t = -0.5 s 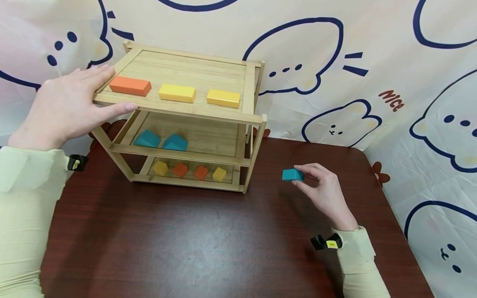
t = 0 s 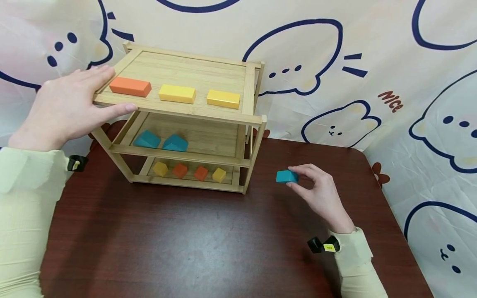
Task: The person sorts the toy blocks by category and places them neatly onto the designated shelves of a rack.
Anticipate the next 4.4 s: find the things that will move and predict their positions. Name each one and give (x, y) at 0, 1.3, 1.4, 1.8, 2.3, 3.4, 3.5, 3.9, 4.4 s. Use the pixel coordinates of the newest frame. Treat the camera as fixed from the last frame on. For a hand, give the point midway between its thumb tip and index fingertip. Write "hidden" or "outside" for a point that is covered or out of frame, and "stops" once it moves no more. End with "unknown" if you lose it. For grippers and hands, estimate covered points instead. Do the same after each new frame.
teal triangular block: (287, 176) (267, 180) (266, 180) (261, 182) (256, 183) (241, 189) (239, 189) (233, 188) (226, 185)
right hand: (283, 177) (264, 181) (263, 182) (257, 183) (252, 185) (237, 190) (235, 190) (229, 190) (222, 186)

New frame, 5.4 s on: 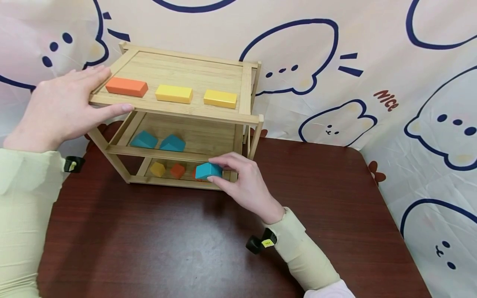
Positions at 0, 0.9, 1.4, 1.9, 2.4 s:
teal triangular block: (209, 171) (201, 148) stops
right hand: (204, 171) (194, 147) (194, 145) (196, 144) unknown

